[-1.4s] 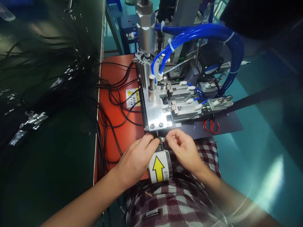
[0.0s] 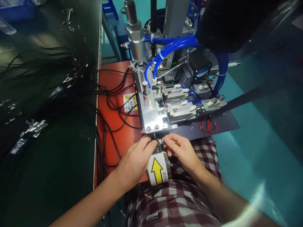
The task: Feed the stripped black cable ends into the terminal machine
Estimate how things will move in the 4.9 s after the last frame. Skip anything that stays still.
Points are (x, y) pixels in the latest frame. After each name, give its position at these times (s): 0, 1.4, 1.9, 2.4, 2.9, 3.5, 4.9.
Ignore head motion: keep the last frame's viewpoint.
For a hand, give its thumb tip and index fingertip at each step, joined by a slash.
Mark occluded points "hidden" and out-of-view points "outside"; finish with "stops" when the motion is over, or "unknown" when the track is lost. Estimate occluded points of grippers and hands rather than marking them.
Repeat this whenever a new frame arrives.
black cable with stripped end: (113, 166) (115, 165) (111, 159) (119, 134) stops
black cable with stripped end: hidden hidden hidden hidden (110, 144) (102, 181) (119, 176)
left hand: (149, 150)/(157, 144) (151, 152)/(160, 145) (137, 168)/(139, 149) (133, 165)/(137, 149) (130, 136)/(138, 129) (130, 187)/(138, 182) (163, 169)/(166, 164)
right hand: (164, 138)/(164, 142) (162, 139)/(165, 145) (161, 142)/(165, 147) (186, 143)/(180, 146) (194, 151)/(188, 151) (176, 212)/(160, 184) (175, 159)/(172, 155)

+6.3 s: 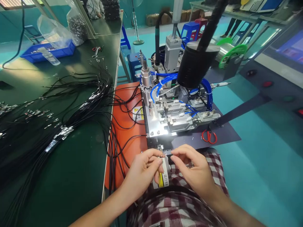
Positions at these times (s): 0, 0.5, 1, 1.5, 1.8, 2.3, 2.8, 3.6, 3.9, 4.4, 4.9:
black cable with stripped end: (129, 168) (130, 168) (130, 166) (128, 165) (130, 165) (130, 161) (130, 162) (130, 161) (129, 162) (129, 162) (130, 164)
left hand: (164, 159)/(165, 159) (166, 160)/(164, 159) (167, 163)/(169, 156) (166, 158)/(164, 161) (167, 162)/(167, 154) (166, 152)/(162, 158) (166, 155)/(162, 161) (164, 155)/(160, 162) (168, 160)/(163, 165) (166, 157)/(161, 162) (164, 158)/(163, 164)
right hand: (174, 156)/(171, 155) (169, 158)/(162, 157) (166, 157)/(169, 163) (167, 161)/(170, 167) (167, 158)/(169, 164) (166, 159)/(167, 165) (168, 152)/(167, 157) (164, 153)/(165, 160) (163, 155)/(164, 161) (167, 157)/(167, 161) (168, 156)/(168, 162)

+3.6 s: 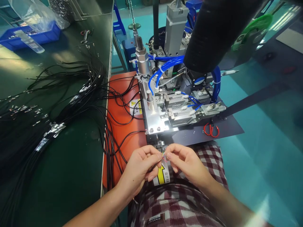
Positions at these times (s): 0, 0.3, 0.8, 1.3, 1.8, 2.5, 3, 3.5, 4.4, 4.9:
left hand: (165, 154)/(160, 161) (169, 160)/(163, 165) (167, 156)/(162, 161) (165, 157)/(163, 163) (165, 153)/(162, 158) (162, 152)/(163, 148) (167, 152)/(164, 155) (168, 153)/(164, 157) stops
right hand: (165, 152)/(166, 159) (163, 154)/(165, 160) (168, 156)/(168, 160) (169, 154)/(169, 161) (165, 153)/(168, 160) (166, 143)/(168, 149) (168, 148)/(168, 152) (167, 149)/(167, 152) (169, 156)/(170, 159) (171, 152)/(170, 155)

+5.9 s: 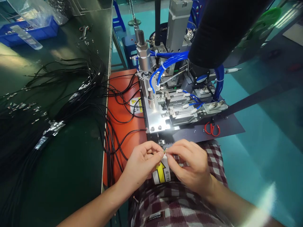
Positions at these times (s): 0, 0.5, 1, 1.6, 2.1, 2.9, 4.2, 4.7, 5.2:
left hand: (167, 151)/(163, 155) (168, 154)/(163, 156) (166, 155)/(164, 158) (168, 156)/(166, 162) (158, 146)/(164, 146) (151, 149)/(161, 143) (151, 149)/(161, 142) (150, 149)/(161, 143) (153, 150)/(161, 143)
right hand: (169, 153)/(167, 155) (168, 151)/(171, 157) (171, 150)/(167, 151) (169, 154)/(172, 161) (168, 140)/(172, 147) (166, 138)/(169, 145) stops

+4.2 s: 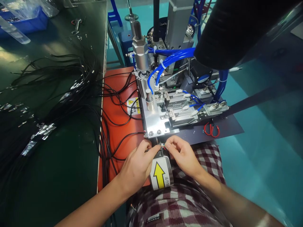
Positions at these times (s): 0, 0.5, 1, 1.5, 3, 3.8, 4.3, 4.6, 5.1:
left hand: (150, 154)/(160, 146) (149, 153)/(160, 147) (151, 155)/(160, 147) (153, 154)/(160, 148) (152, 154)/(160, 149) (151, 153)/(159, 147) (152, 153)/(160, 148) (150, 154)/(158, 147) (146, 161)/(157, 147)

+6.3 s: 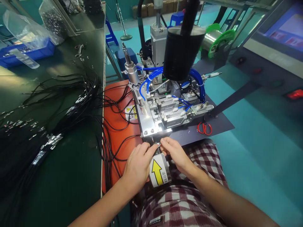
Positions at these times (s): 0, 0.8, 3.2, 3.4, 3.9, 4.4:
black cable with stripped end: (122, 161) (121, 157) (123, 145) stops
black cable with stripped end: hidden hidden hidden (122, 164) (157, 147) (148, 178)
small bunch of black cables: hidden hidden (122, 189) (107, 198) (128, 180) hidden
left hand: (151, 155)/(157, 147) (135, 174)/(135, 157) (112, 193)/(128, 182) (95, 204)/(112, 193) (119, 186)/(134, 176) (147, 182)/(152, 165)
right hand: (161, 138)/(163, 148) (163, 140)/(163, 146) (155, 169)/(151, 170) (136, 194)/(130, 194) (190, 140)/(189, 141) (163, 168)/(162, 173)

